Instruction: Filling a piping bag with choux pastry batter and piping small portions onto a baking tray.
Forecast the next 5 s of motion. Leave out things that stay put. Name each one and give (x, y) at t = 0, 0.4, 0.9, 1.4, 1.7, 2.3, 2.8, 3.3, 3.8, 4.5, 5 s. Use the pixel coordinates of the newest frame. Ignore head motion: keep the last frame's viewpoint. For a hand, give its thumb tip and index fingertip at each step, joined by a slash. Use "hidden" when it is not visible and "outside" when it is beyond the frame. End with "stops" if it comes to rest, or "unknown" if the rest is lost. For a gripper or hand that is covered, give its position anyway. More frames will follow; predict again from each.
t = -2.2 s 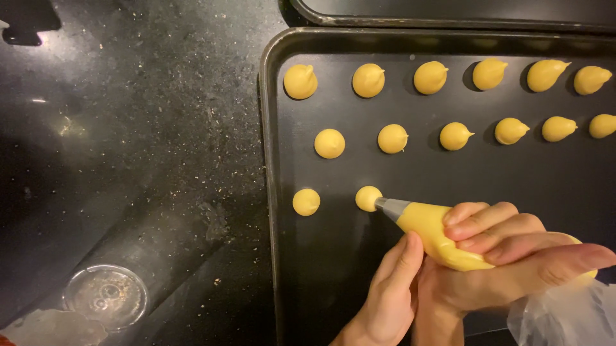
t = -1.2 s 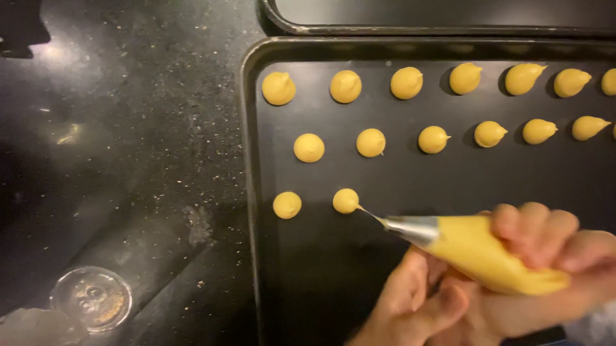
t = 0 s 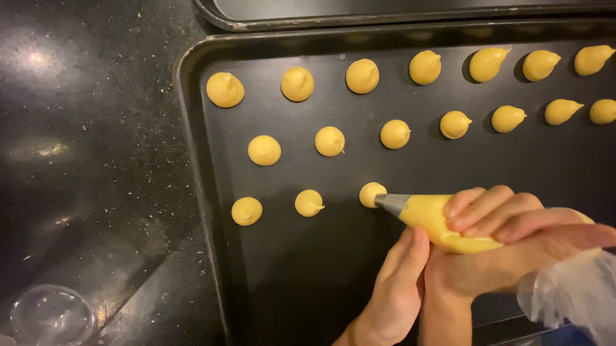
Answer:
clear piping bag with metal nozzle: (491, 234) (489, 225) (538, 254) (520, 223) (524, 223) (518, 208) (535, 220) (558, 224) (557, 232) (557, 217) outside
left hand: (417, 235)/(448, 218) (446, 253)/(457, 205) (488, 273)/(503, 216) (446, 212)/(481, 205) (447, 213)/(482, 205) (468, 224)/(485, 191) (482, 237)/(491, 196) (493, 223)/(517, 209) (492, 219)/(521, 209) (508, 233)/(516, 200) (575, 308)/(543, 270)
right hand: (612, 263)/(503, 237) (602, 240)/(512, 229) outside/(582, 263) (612, 262)/(523, 225) outside/(532, 224) outside/(551, 210) outside/(549, 226) outside/(596, 223) outside/(565, 232) outside/(585, 215) outside

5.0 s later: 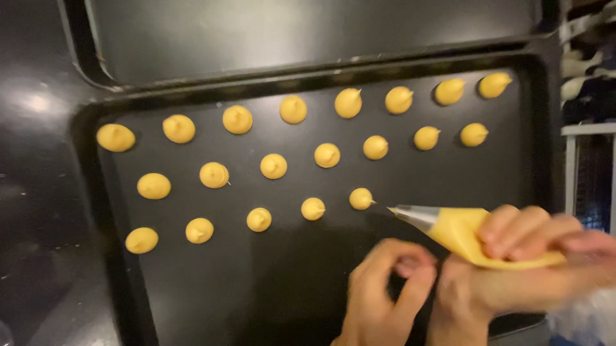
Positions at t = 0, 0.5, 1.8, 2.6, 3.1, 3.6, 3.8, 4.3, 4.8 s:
clear piping bag with metal nozzle: (510, 248) hidden outside (500, 230) (505, 230) (502, 220) (501, 205) (504, 212) (501, 214)

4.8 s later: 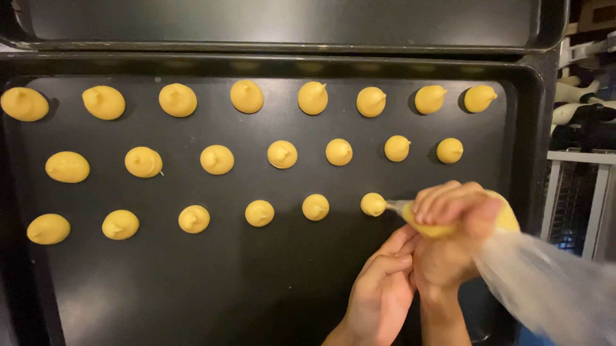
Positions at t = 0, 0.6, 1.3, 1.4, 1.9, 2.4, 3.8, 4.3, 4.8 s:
clear piping bag with metal nozzle: (484, 231) (506, 240) (535, 247) (539, 249) (548, 254) (551, 231) (585, 268) (582, 260) (588, 250)
left hand: (403, 257)/(426, 216) (403, 257)/(426, 225) (454, 265)/(467, 226) (459, 268)/(471, 229) (464, 271)/(476, 232) (455, 274)/(465, 230) (507, 283)/(509, 243) (506, 282)/(507, 241) (488, 284)/(495, 248)
right hand: (494, 200)/(442, 223) (537, 213)/(466, 237) (569, 221)/(492, 240) (578, 228)/(497, 244) (591, 234)/(505, 253) (599, 211)/(525, 235) outside/(548, 254) outside/(544, 250) outside/(561, 239)

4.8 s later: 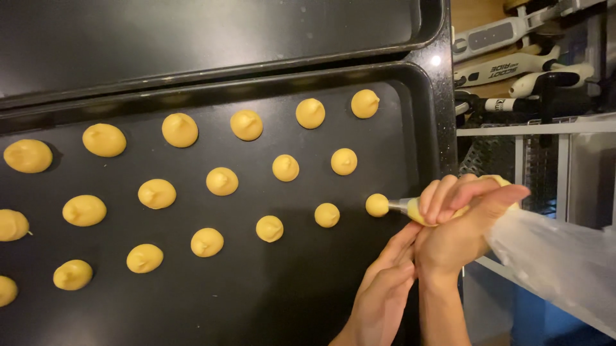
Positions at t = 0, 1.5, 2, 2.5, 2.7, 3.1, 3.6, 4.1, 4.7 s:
clear piping bag with metal nozzle: (491, 213) (171, 329) (203, 292) (211, 289) (211, 289) (206, 291) (202, 264) (188, 281) outside
left hand: (406, 264)/(423, 224) outside outside/(49, 343) outside/(75, 323) outside/(83, 321) outside/(75, 325) outside/(61, 326) outside/(48, 343) unknown
right hand: (535, 196)/(466, 207) outside outside outside outside outside outside outside unknown

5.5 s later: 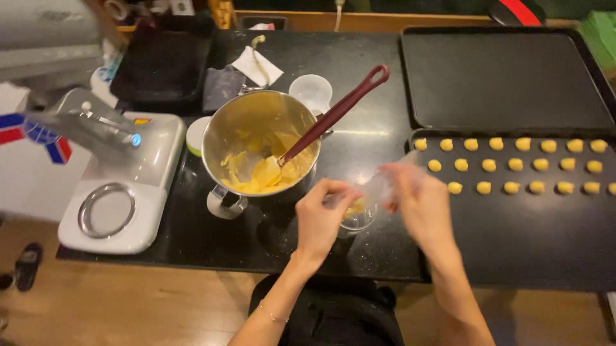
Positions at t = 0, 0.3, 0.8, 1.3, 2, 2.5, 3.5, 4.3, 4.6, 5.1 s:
clear piping bag with metal nozzle: (366, 197) (359, 198) (360, 193) (334, 204) (354, 192) stops
stainless steel mixing bowl: (262, 144) (262, 144) (262, 144) (262, 144) (228, 139) (116, 193) (112, 217) (198, 177) (245, 159) (248, 134)
spatula with maroon handle: (325, 122) (325, 122) (325, 122) (325, 122) (314, 140) (271, 171) (263, 233) (309, 208) (341, 172) (339, 123)
left hand: (355, 195)/(344, 189) (318, 206)/(313, 197) (301, 195)/(312, 198) (300, 192)/(307, 198) (178, 168)/(185, 145) (103, 201)/(128, 170) (94, 211)/(123, 176) (160, 200)/(163, 175) (197, 183)/(208, 165) (346, 219)/(312, 188)
right hand: (395, 173)/(385, 169) (407, 182)/(397, 176) (418, 178)/(408, 186) (379, 191)/(375, 199) (293, 138)/(323, 134) (242, 182)/(253, 160) (255, 243)/(267, 236) (336, 239)/(334, 242) (379, 203)/(376, 211) (388, 150)/(383, 161)

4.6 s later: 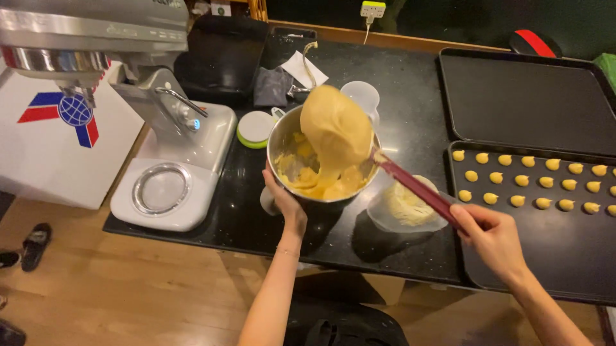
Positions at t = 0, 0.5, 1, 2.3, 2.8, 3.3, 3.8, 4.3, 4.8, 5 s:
clear piping bag with metal nozzle: (409, 205) (409, 205) (410, 201) (423, 128) (448, 168) (418, 183) stops
tall clear plastic jar with torn label: (401, 211) (401, 211) (404, 213) (414, 144) (436, 175) (412, 193) (410, 189) stops
stainless steel mixing bowl: (322, 157) (329, 132) (329, 132) (329, 132) (329, 132) (329, 132) (329, 132) (298, 125) (279, 132) (285, 129)
spatula with maroon handle: (404, 180) (420, 130) (435, 114) (543, 154) (571, 175) (587, 187) (443, 108) (365, 104) (350, 191) (346, 204)
left hand: (265, 176)/(271, 160) (399, 226)/(368, 193) (426, 230)/(391, 189) (435, 175)/(412, 134) (463, 200)/(435, 160) (428, 222)/(414, 191) (370, 207)/(358, 187) (246, 126)/(260, 107) (246, 119)/(274, 109) (242, 110)/(270, 102)
right hand: (456, 211)/(448, 219) (480, 159)/(468, 170) (499, 150)/(485, 163) outside unknown

